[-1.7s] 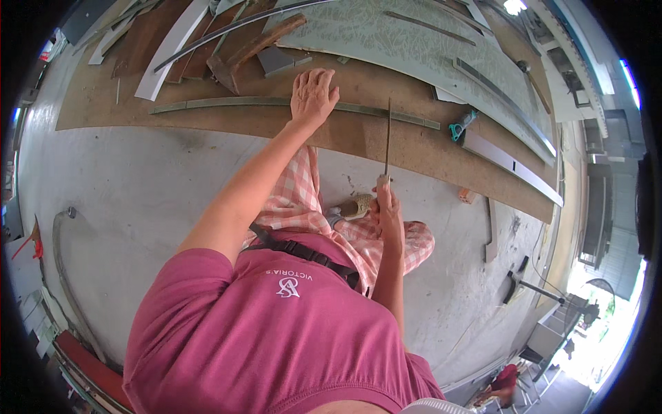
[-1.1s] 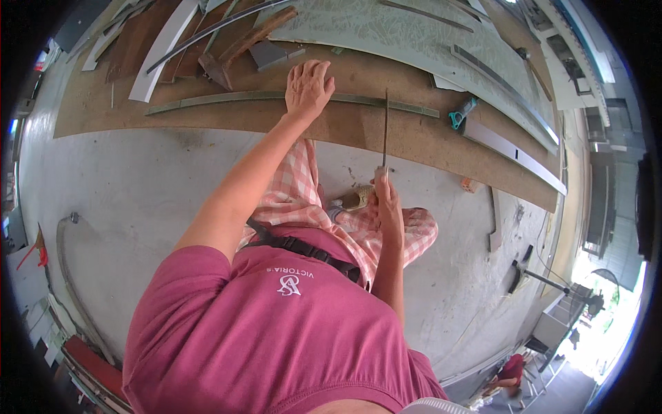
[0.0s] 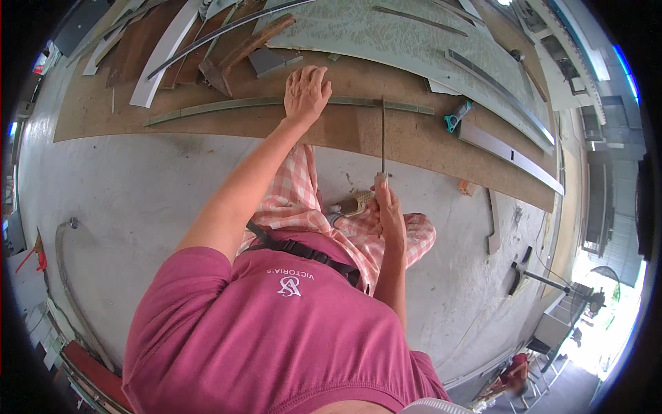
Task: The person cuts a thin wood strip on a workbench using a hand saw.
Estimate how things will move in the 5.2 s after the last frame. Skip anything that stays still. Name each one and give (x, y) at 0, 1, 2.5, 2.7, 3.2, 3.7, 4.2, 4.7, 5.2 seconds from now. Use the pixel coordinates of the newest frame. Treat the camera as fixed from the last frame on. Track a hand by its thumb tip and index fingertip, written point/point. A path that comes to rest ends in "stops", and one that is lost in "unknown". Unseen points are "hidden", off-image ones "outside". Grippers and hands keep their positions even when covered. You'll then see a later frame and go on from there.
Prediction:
hand saw with wooden handle: (383, 161) (391, 173) (366, 162) (361, 160) (360, 146) (357, 149) (357, 162) (359, 154) (354, 160)
thin greenish wood strip: (284, 101) (289, 104) (328, 111) stops
left hand: (326, 83)/(323, 68) (341, 113)/(339, 100) (326, 90)/(321, 76) stops
right hand: (384, 182)/(372, 190) (392, 193)/(379, 201) (366, 184)/(354, 193) (360, 182)/(349, 190) (357, 170)/(346, 178) (352, 170)/(344, 177) (353, 182)/(345, 190) (353, 172)/(346, 181) (348, 178)/(339, 187)

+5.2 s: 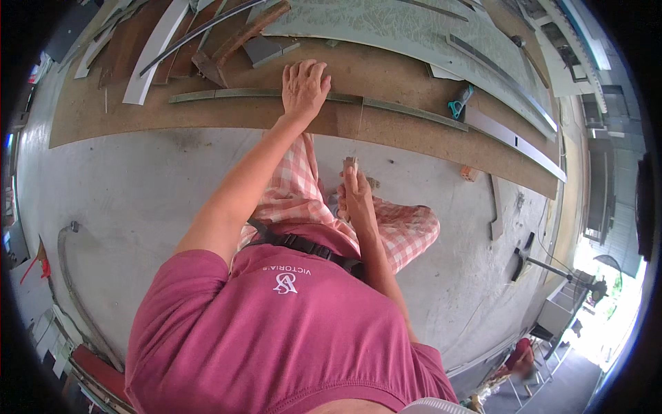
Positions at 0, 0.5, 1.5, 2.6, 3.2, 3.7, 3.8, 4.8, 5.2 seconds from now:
hand saw with wooden handle: (356, 148) (363, 133) (359, 153) (392, 113) (399, 151) (375, 159) (365, 153) stops
thin greenish wood strip: (328, 96) (328, 100) (329, 104) (332, 106) (365, 107) (380, 107) (377, 107) stops
left hand: (326, 77)/(323, 63) (327, 79)/(323, 65) (328, 83)/(325, 68) (330, 88)/(327, 73) (393, 117)/(386, 105) (313, 88)/(308, 77) (309, 98)/(304, 86) (312, 105)/(305, 91) (311, 104)/(303, 92)
right hand: (351, 167)/(341, 176) (360, 154)/(350, 163) (355, 167)/(346, 176) (383, 140)/(368, 144) (390, 174)/(374, 178) (371, 181)/(357, 187) (364, 178)/(351, 187) (362, 169)/(354, 180) (361, 170)/(353, 181)

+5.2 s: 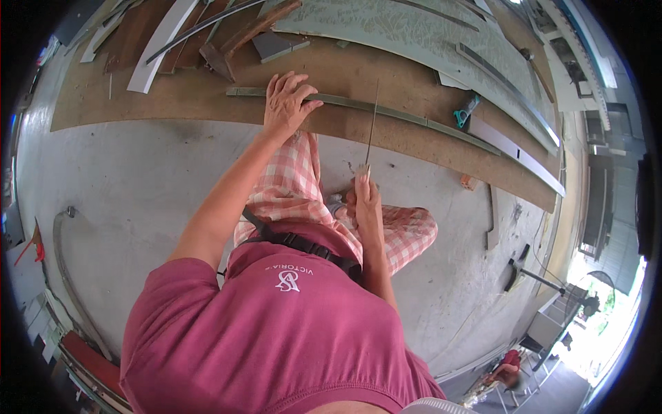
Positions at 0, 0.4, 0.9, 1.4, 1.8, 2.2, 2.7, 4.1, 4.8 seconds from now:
hand saw with wooden handle: (368, 154) (368, 159) (373, 145) (374, 139) (373, 136) (374, 136) (371, 144) (368, 156) (372, 141)
right hand: (364, 173)/(356, 184) (361, 177)/(352, 185) (366, 169)/(357, 178) (366, 161)/(356, 170) (369, 159)/(356, 169) (369, 157)/(356, 167) (366, 167)/(355, 176) (363, 174)/(353, 183) (365, 163)/(355, 172)

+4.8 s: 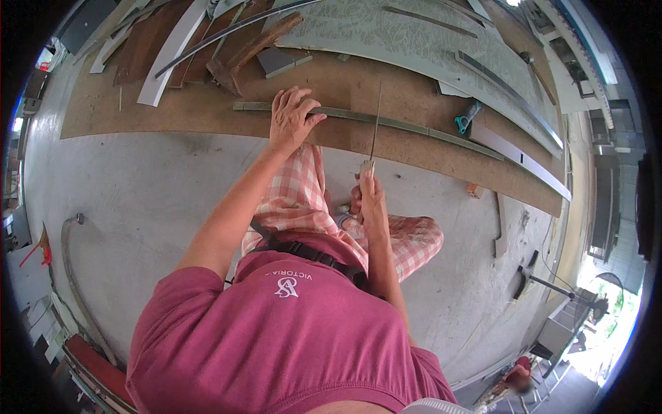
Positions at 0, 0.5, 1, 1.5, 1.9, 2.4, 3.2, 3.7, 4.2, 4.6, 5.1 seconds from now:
hand saw with wooden handle: (372, 150) (369, 162) (371, 165) (371, 159) (369, 164) (372, 150) (369, 159) (377, 147) (375, 150) (375, 149) (372, 158)

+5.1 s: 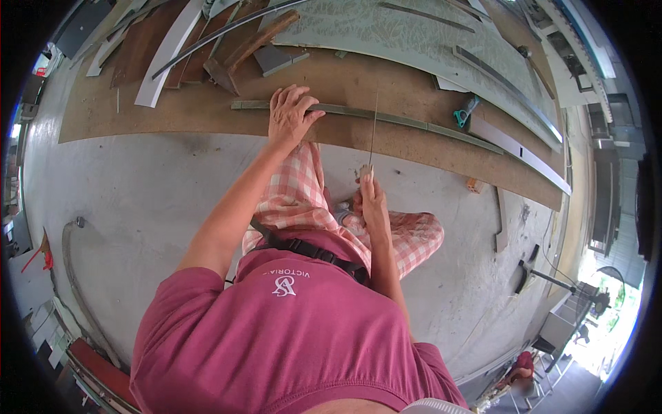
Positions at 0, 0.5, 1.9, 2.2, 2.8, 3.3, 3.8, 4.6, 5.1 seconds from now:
hand saw with wooden handle: (371, 154) (393, 153) (353, 147) (351, 161) (353, 141) (351, 153) (352, 153) (350, 149) (352, 137)
thin greenish wood strip: (384, 117) (418, 127) (423, 130) stops
left hand: (321, 113)/(313, 100) (366, 121)/(363, 107) (334, 113)/(328, 110) stops
right hand: (366, 174)/(358, 182) (388, 173)/(374, 180) (350, 169)/(341, 177) (347, 181)/(340, 187) (349, 161)/(341, 169) (346, 174)/(341, 180) (346, 171)/(340, 179) (346, 167)/(340, 175) (350, 159)/(341, 169)

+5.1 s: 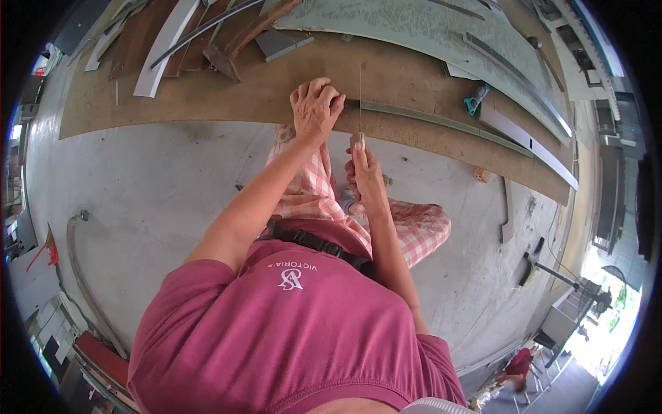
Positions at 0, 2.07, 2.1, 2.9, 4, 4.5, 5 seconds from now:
hand saw with wooden handle: (361, 124) (362, 131) (362, 136) (360, 137) (359, 137) (357, 130) (361, 123)
right hand: (359, 146)/(350, 156) (356, 152)/(349, 161) (355, 158)/(350, 166) (353, 160)/(348, 167) (359, 161)/(356, 170) (354, 155)/(348, 166) (356, 142)/(347, 153)

